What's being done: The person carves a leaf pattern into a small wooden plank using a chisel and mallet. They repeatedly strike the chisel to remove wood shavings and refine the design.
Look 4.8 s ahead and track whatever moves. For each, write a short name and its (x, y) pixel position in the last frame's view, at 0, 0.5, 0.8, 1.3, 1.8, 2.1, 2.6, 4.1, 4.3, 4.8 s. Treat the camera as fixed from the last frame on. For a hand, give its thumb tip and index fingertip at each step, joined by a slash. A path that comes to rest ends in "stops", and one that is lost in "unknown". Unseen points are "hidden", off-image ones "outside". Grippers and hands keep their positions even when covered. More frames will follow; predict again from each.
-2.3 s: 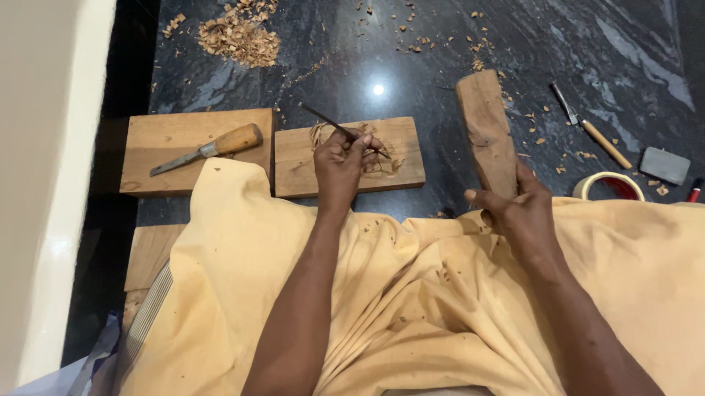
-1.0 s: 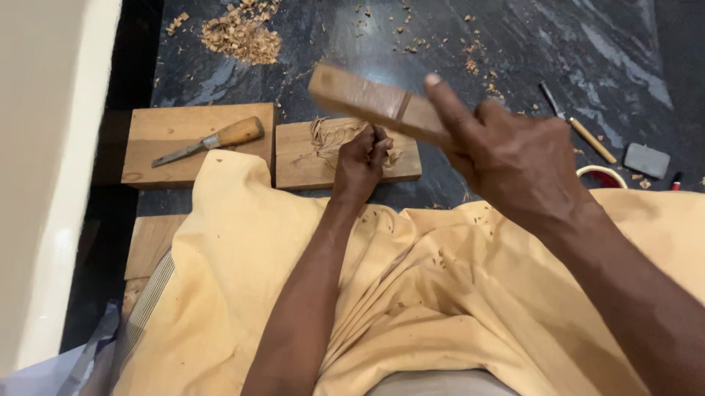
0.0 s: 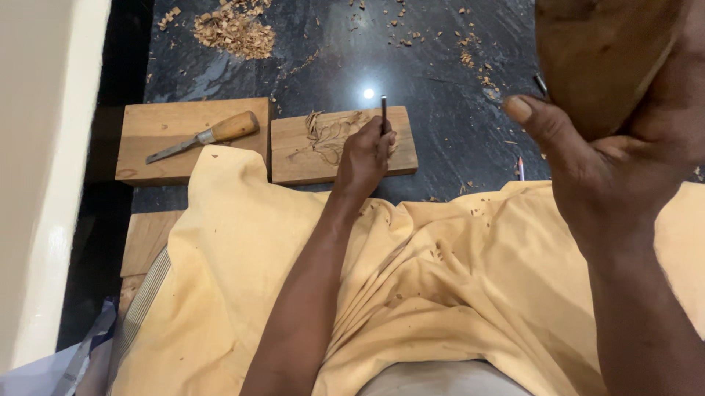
thin metal carving chisel: (384, 123) (333, 114) (356, 117) (380, 119) (379, 117) (399, 120) (386, 125) (360, 123) (333, 107) (367, 116)
wooden block mallet: (604, 49) (503, 91) (541, 84) (583, 73) (585, 74) (532, 75) (420, 99) (449, 86) (519, 87) (593, 78)
left hand: (391, 131)/(389, 132) (354, 115)/(359, 116) (372, 124)/(377, 125) (390, 130)/(390, 135) (390, 126)/(391, 131) (399, 131)/(395, 133) (393, 131)/(392, 130) (374, 120)/(380, 121) (350, 107)/(356, 108) (381, 124)/(383, 127)
right hand: (526, 125)/(625, 41) (480, 165)/(541, 98) (506, 160)/(574, 97) (516, 138)/(628, 64) (519, 145)/(630, 70) (486, 142)/(572, 66) (445, 166)/(474, 83) (457, 153)/(499, 74) (491, 161)/(569, 96) (532, 146)/(639, 80)

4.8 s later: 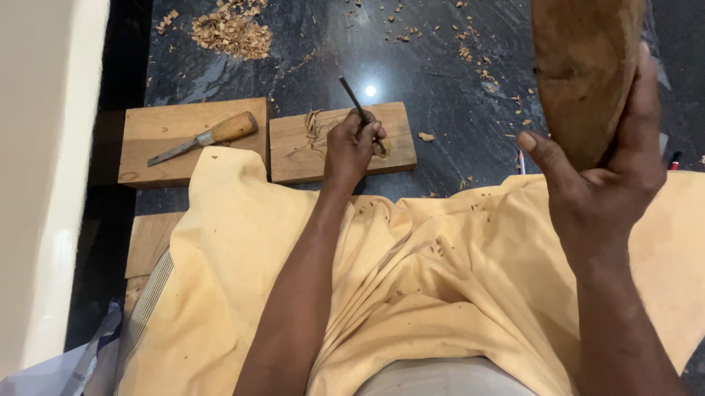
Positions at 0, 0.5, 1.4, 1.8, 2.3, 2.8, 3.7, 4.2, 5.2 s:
thin metal carving chisel: (362, 114) (373, 115) (379, 126) (381, 133) (350, 140) (341, 118) (397, 127) (285, 91) (257, 106)
wooden block mallet: (584, 72) (539, 65) (420, 60) (451, 65) (461, 89) (475, 146) (475, 87) (466, 128) (428, 102)
left hand: (376, 122)/(378, 125) (385, 125)/(386, 129) (387, 135)/(385, 135) (388, 139)/(387, 141) (363, 135)/(370, 136) (356, 120)/(361, 123) (401, 136)/(396, 136) (304, 86)/(307, 90) (261, 94)/(272, 101)
right hand: (525, 141)/(630, 73) (488, 128)/(599, 38) (433, 139)/(470, 63) (450, 139)/(504, 58) (453, 155)/(496, 84) (464, 158)/(470, 160) (464, 161)/(513, 80) (451, 151)/(460, 152) (417, 136)/(428, 133)

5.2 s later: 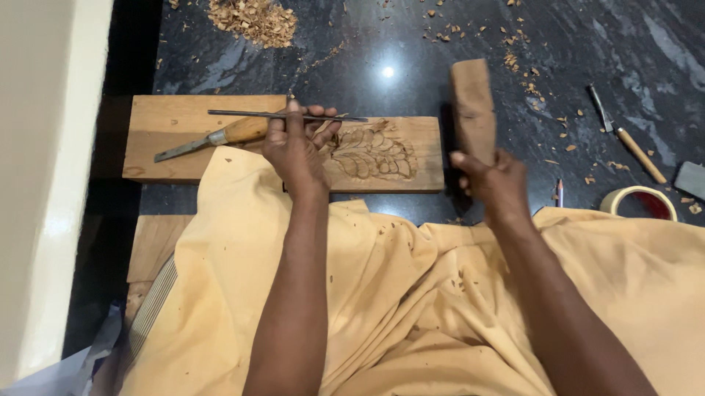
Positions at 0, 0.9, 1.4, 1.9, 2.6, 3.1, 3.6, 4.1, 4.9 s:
thin metal carving chisel: (287, 116) (311, 116) (465, 179) (588, 118) (547, 138) (546, 144) (519, 126) (508, 140) (476, 138)
wooden block mallet: (475, 123) (510, 158) (509, 163) (509, 163) (509, 163) (509, 163) (509, 163) (509, 163) (507, 145)
left hand: (293, 102)/(305, 110) (313, 108)/(317, 94) (464, 187)/(483, 164) (380, 125)/(374, 106) (411, 156)/(406, 111) (396, 162)/(381, 125) (461, 170)/(452, 103) (510, 142)/(530, 93) (512, 139)/(498, 129)
right hand: (457, 159)/(467, 155) (494, 181)/(503, 180) (500, 169)/(487, 155) (615, 103)/(603, 107) (578, 121)/(564, 124) (572, 129)/(562, 133) (512, 127)/(513, 126) (567, 145)/(557, 124) (514, 159)/(509, 158)

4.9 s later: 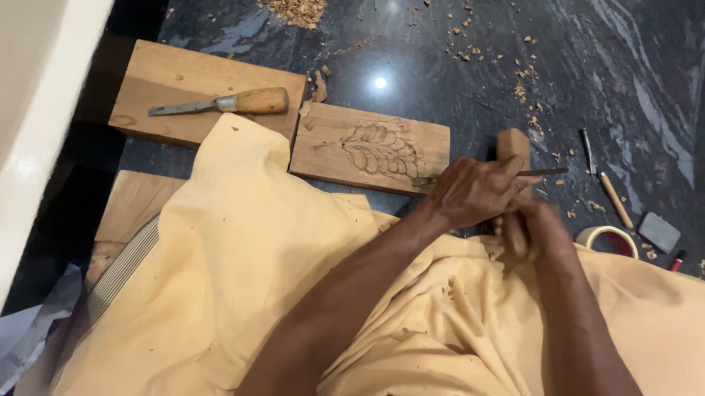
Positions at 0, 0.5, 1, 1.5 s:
wooden block mallet: (514, 189) (595, 210) (611, 216) (623, 222)
left hand: (526, 185)/(514, 173) (520, 182)/(510, 179) (520, 182)/(509, 177) (514, 175)/(506, 176)
right hand: (514, 203)/(508, 200) (556, 243)/(570, 227) (563, 249)/(593, 226) (572, 245)/(621, 225)

